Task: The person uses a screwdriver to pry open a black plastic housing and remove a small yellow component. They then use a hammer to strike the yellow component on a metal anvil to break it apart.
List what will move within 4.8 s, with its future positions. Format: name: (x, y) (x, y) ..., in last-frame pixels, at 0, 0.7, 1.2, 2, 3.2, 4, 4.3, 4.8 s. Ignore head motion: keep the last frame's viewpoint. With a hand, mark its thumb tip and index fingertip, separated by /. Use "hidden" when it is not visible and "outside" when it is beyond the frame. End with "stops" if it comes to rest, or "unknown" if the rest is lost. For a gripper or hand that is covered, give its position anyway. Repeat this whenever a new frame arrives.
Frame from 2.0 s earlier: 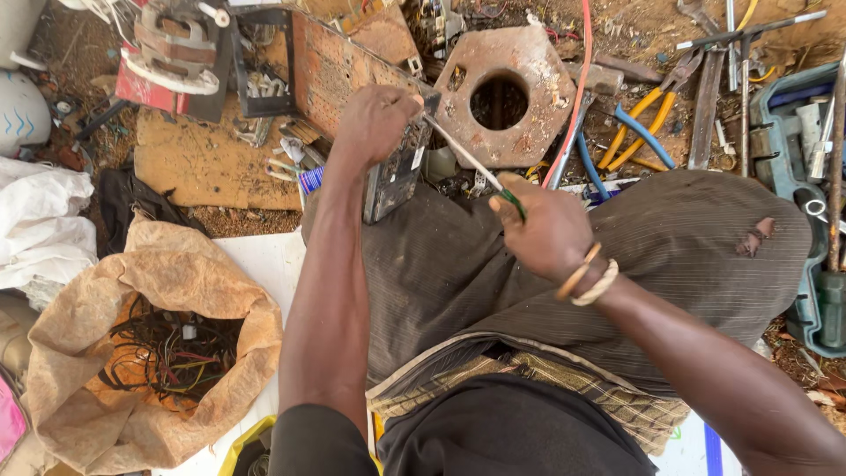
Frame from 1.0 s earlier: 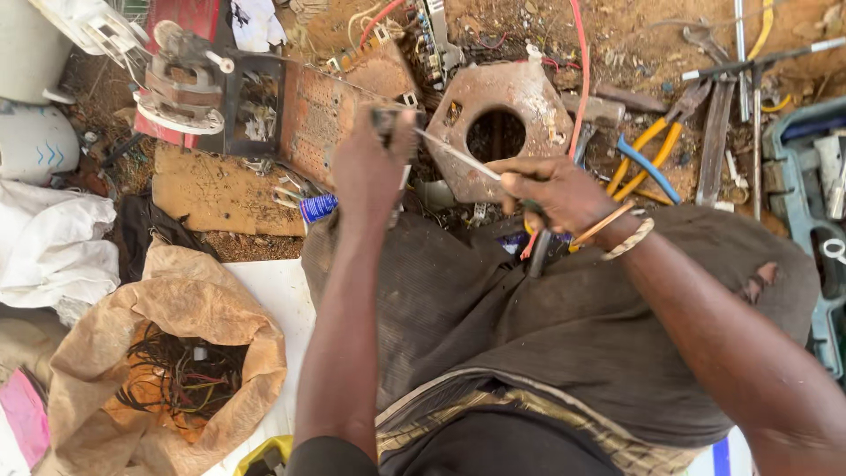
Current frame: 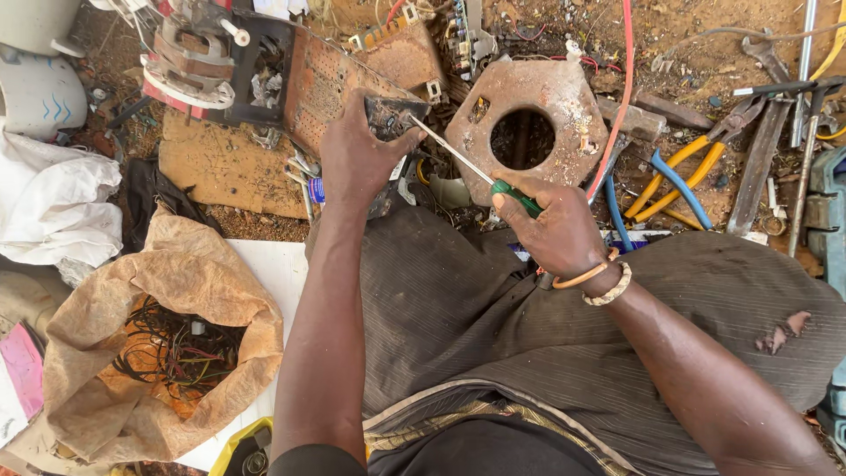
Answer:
green-handled screwdriver: (484, 176) (485, 174) (465, 161) (482, 147) (497, 148) (492, 148) (496, 158) (479, 178)
rusty metal housing with black end panels: (317, 90) (319, 89) (301, 101) (301, 97) (309, 99) (309, 99) (309, 99) (316, 100)
left hand: (422, 134)/(360, 90) (426, 144)/(395, 101) (412, 144)/(376, 95) (394, 137)/(385, 91) (395, 76)/(403, 91) (393, 73)/(406, 88) (391, 74)/(404, 91) (391, 73)/(397, 93)
right hand: (497, 203)/(499, 178) (501, 187)/(486, 177) (496, 213)/(493, 191) (504, 172)/(504, 150) (528, 166)/(541, 157) (531, 163)/(547, 154) (536, 174)/(532, 172) (519, 202)/(509, 201)

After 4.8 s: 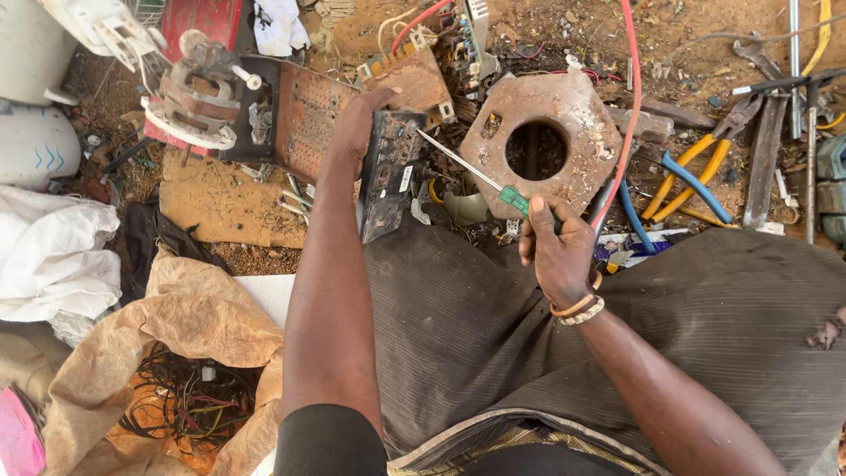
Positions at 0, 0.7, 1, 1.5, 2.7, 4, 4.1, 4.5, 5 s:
green-handled screwdriver: (493, 184) (492, 191) (494, 189) (482, 191) (498, 182) (510, 166) stops
left hand: (393, 90)/(399, 110) (393, 93)/(401, 112) (395, 95)/(402, 114) (394, 95)/(402, 113) (387, 98)/(401, 112) (389, 98)/(398, 121) (400, 107)/(407, 106) (387, 92)/(395, 119) (382, 85)/(399, 120)
right hand: (538, 203)/(524, 205) (528, 219)/(520, 208) (520, 226)/(526, 202) (509, 229)/(514, 207) (540, 202)/(532, 200) (547, 176)/(555, 171) (549, 179)/(549, 185) (546, 178)/(552, 180) (553, 173)/(552, 173)

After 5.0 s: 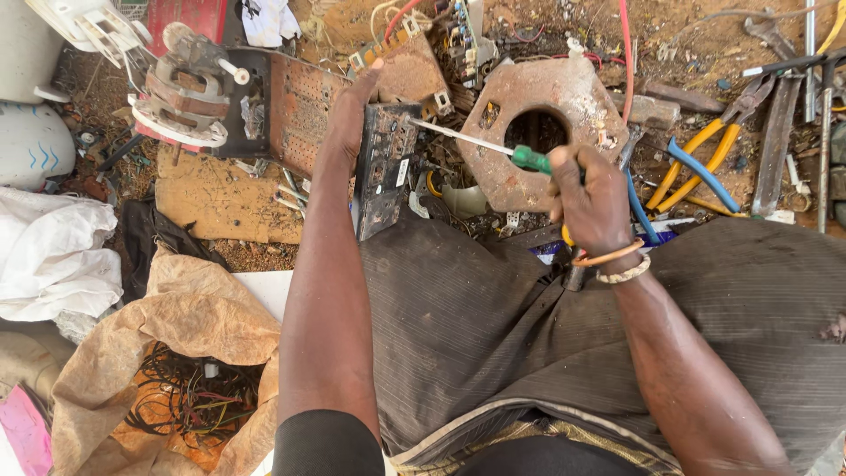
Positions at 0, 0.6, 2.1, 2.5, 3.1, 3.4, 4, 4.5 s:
left hand: (372, 68)/(391, 104) (374, 72)/(391, 105) (371, 71)/(390, 104) (369, 68)/(384, 108) (348, 60)/(382, 103) stops
right hand: (551, 156)/(550, 156) (548, 155)/(545, 158) (546, 159)/(551, 154) (540, 166)/(549, 154) (539, 164)/(547, 156) (534, 167)/(549, 151) (537, 163)/(545, 161) (544, 165)/(546, 162)

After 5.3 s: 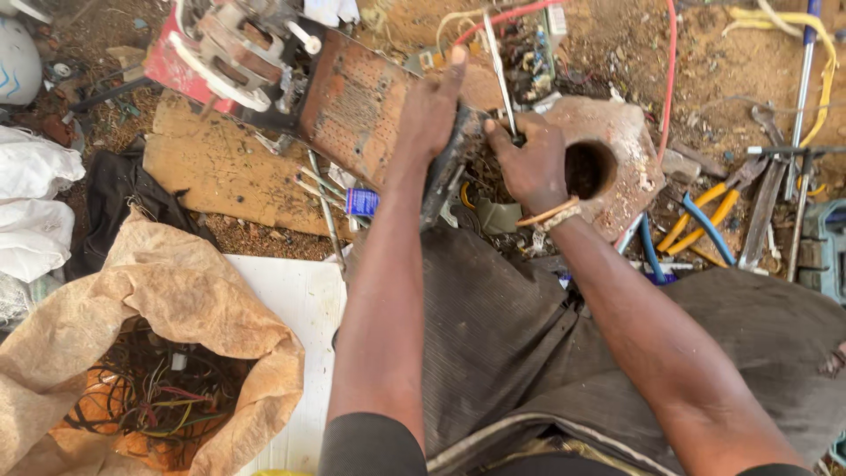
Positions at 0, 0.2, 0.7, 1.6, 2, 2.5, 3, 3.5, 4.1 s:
green-handled screwdriver: (508, 103) (514, 102) (527, 104) (618, 210) (408, 432) (615, 295) (606, 294) (638, 297) (663, 290)
rusty metal housing with black end panels: (357, 106) (362, 108) (361, 109) (376, 108) (392, 117) (388, 106) (369, 111) (672, 97) (673, 41)
left hand: (457, 61)/(455, 112) (466, 56)/(465, 100) (476, 53)/(461, 115) (485, 49)/(481, 66) (473, 144)/(453, 135) (458, 189)/(415, 146) (441, 129)/(408, 121) (671, 217)/(637, 185) (643, 143)/(644, 140)
right hand: (494, 127)/(498, 129) (497, 125)/(499, 137) (502, 120)/(504, 126) (620, 185)/(599, 186) (423, 450)/(383, 431) (617, 309)/(602, 267) (603, 327)/(591, 289) (629, 323)/(623, 284) (648, 314)/(650, 286)

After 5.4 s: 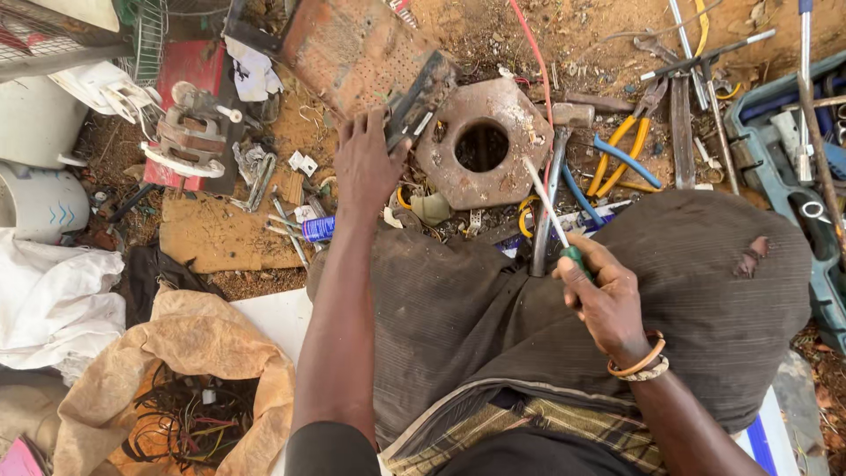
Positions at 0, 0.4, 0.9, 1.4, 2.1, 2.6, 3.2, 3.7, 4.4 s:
green-handled screwdriver: (562, 235) (517, 175) (543, 165) (571, 163) (472, 183) (454, 190) (443, 192) (445, 193) (450, 190)
rusty metal housing with black end panels: (354, 56) (356, 64) (341, 62) (363, 170) (304, 174) (296, 167) stops
left hand: (405, 140)/(381, 105) (425, 148)/(405, 86) (413, 118)/(394, 86) (446, 179)/(412, 136) (370, 175)/(345, 139) (383, 184)/(334, 152) (382, 192)/(321, 151) (382, 190)/(322, 150) (371, 195)/(338, 154)
right hand: (565, 261)/(565, 235) (529, 200)/(535, 179) (550, 189)/(553, 170) (578, 190)/(583, 163) (498, 205)/(503, 180) (467, 204)/(472, 185) (458, 206)/(461, 190) (458, 206)/(462, 194) (461, 199)/(471, 192)

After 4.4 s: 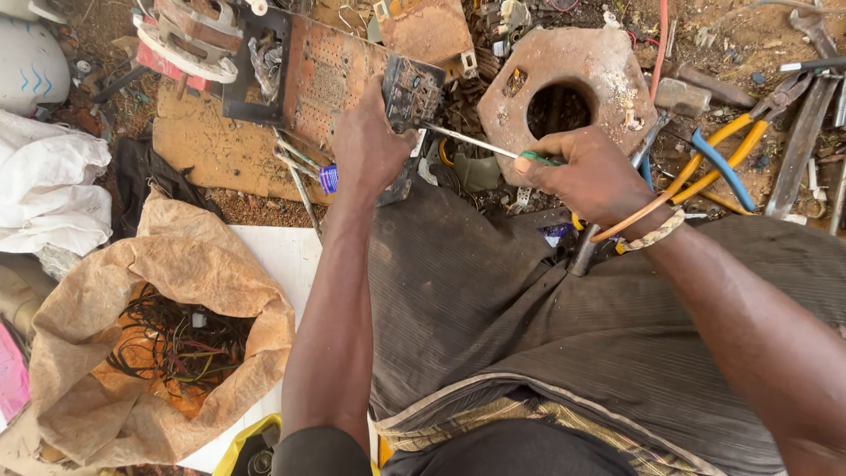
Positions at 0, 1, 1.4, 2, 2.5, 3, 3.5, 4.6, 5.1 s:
left hand: (410, 136)/(380, 77) (420, 135)/(385, 84) (421, 134)/(390, 87) (406, 146)/(383, 95) (424, 135)/(390, 91) (418, 106)/(394, 96) (421, 106)/(402, 95) (423, 100)/(396, 86) (426, 107)/(407, 92)
right hand: (519, 169)/(529, 160) (524, 170)/(515, 165) (518, 176)/(512, 174) (515, 180)/(520, 168) (520, 173)/(518, 165) (528, 165)/(524, 159) (525, 164)/(525, 167) (538, 163)/(535, 148) (535, 162)/(532, 142)

